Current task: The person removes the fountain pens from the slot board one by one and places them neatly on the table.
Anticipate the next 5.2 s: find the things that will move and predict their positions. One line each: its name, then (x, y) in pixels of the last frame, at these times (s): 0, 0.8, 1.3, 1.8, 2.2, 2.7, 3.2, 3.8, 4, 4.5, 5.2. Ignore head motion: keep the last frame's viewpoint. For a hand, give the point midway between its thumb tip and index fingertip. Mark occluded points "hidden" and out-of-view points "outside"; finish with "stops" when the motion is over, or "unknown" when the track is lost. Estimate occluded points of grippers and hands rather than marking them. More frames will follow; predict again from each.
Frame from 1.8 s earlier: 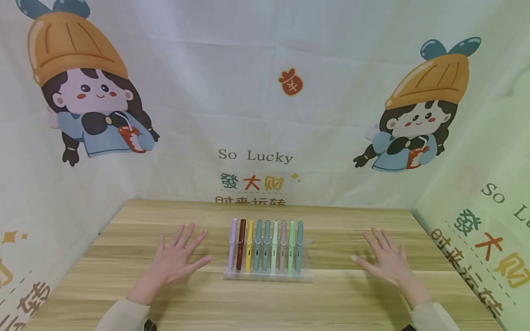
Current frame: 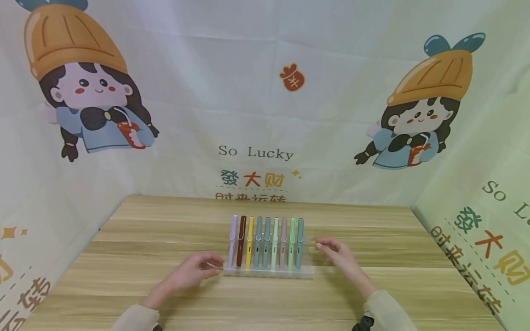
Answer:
blue-gray fountain pen: (300, 244) (300, 244) (300, 244) (300, 243) (301, 243) (303, 241) (313, 236) (322, 237) (325, 239) (331, 244) (331, 254)
right hand: (307, 237) (293, 240) (290, 241) (290, 240) (291, 239) (294, 235) (302, 230) (311, 230) (315, 232) (320, 237) (320, 246)

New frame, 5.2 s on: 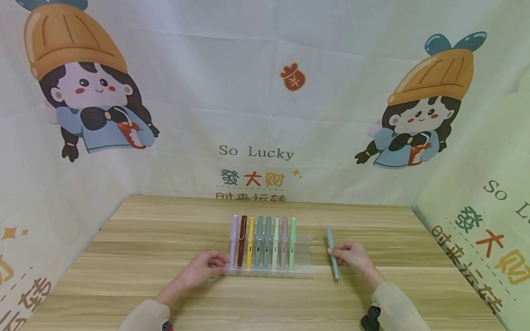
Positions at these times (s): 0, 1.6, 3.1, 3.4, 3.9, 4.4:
right hand: (321, 245) (319, 248) (296, 238) (289, 238) (285, 240) (284, 241)

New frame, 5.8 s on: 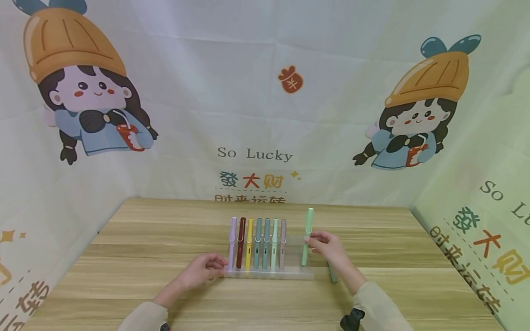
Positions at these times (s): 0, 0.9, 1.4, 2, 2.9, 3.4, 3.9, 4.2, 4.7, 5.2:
light green fountain pen: (307, 237) (332, 240) (341, 245) (342, 255) (338, 259) stops
right hand: (298, 231) (321, 234) (328, 238) (329, 247) (326, 251) (325, 251) (326, 250) (328, 245) (317, 239) (299, 244)

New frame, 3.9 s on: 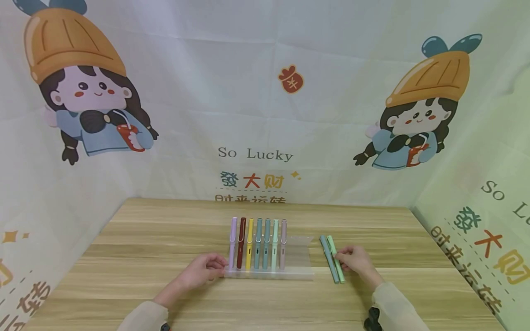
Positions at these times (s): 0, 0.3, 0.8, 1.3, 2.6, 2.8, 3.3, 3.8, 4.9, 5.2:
dusty pink fountain pen: (283, 245) (283, 245) (283, 245) (283, 245) (283, 245) (283, 245) (283, 245) (283, 244) (292, 237) (298, 237)
right hand: (326, 250) (328, 245) (318, 238) (300, 244) (279, 243) (278, 243) (277, 242) (277, 241) (284, 233) (290, 233)

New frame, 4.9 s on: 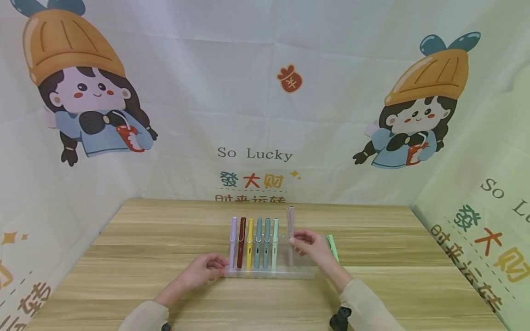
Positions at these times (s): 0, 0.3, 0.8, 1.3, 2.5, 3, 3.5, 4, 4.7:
dusty pink fountain pen: (291, 236) (298, 237) (316, 236) (331, 239) (344, 254) stops
right hand: (284, 233) (290, 232) (306, 231) (319, 233) (332, 247) (332, 250) (331, 250) (331, 250) (335, 247)

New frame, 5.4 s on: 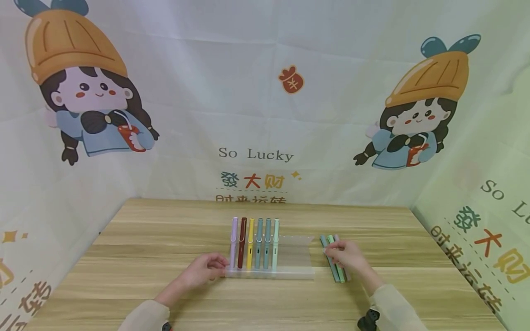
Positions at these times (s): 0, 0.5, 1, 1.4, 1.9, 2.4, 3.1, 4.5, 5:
pale mint fountain pen: (276, 245) (276, 245) (276, 245) (276, 245) (276, 245) (275, 244) (280, 241) (314, 239) (326, 243)
right hand: (314, 244) (296, 243) (282, 243) (274, 244) (271, 243) (269, 244) (272, 238) (304, 236) (316, 240)

